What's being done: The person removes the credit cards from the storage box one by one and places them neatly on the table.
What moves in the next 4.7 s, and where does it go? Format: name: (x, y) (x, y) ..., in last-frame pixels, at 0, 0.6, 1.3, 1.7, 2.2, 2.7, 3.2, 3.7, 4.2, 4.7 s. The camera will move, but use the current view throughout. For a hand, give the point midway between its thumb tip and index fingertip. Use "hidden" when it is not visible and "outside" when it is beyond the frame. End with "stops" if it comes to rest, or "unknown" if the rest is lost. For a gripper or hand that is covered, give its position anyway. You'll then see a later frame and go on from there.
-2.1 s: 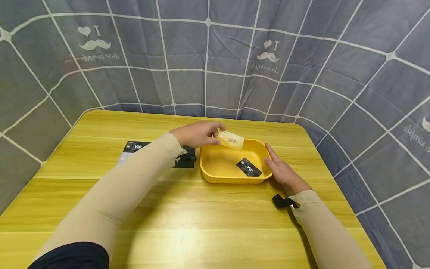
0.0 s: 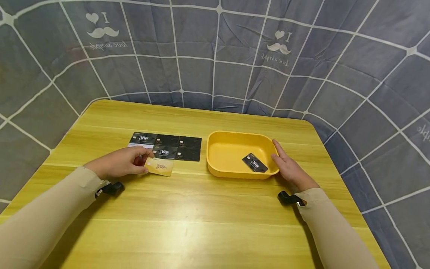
left hand: (149, 167) (147, 168) (147, 170) (148, 169) (151, 168) (151, 168) (151, 166) (150, 144) (183, 132) unknown

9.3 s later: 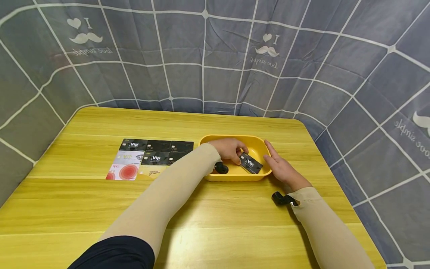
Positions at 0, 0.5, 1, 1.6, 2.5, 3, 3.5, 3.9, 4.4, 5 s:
black VIP credit card: (251, 163) (251, 162) (251, 159) (250, 151) (211, 135) (183, 140) (169, 157) (171, 170) (173, 174) (171, 170)
left hand: (242, 160) (242, 158) (243, 154) (242, 147) (202, 133) (174, 139) (160, 156) (162, 168) stops

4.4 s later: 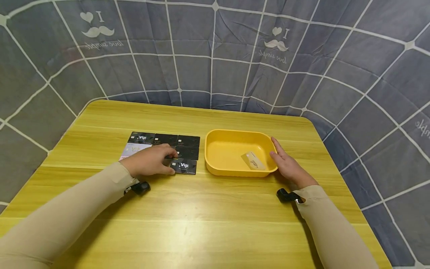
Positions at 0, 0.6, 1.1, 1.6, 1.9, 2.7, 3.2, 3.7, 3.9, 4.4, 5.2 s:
black VIP credit card: (183, 167) (177, 160) (178, 158) (179, 157) (177, 157) (179, 154) stops
left hand: (175, 165) (173, 163) (174, 162) (174, 162) (173, 162) (174, 161) (175, 153) (185, 125) (195, 121) (227, 128) (245, 153)

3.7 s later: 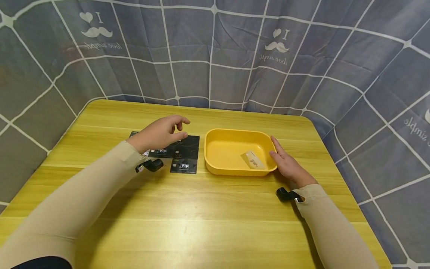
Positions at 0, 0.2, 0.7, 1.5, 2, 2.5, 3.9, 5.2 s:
gold credit card: (253, 161) (253, 161) (253, 161) (253, 161) (253, 161) (253, 164) (255, 162) (254, 148)
left hand: (187, 130) (197, 126) (230, 132) (248, 156) (246, 162) (246, 161) (247, 160) (244, 142)

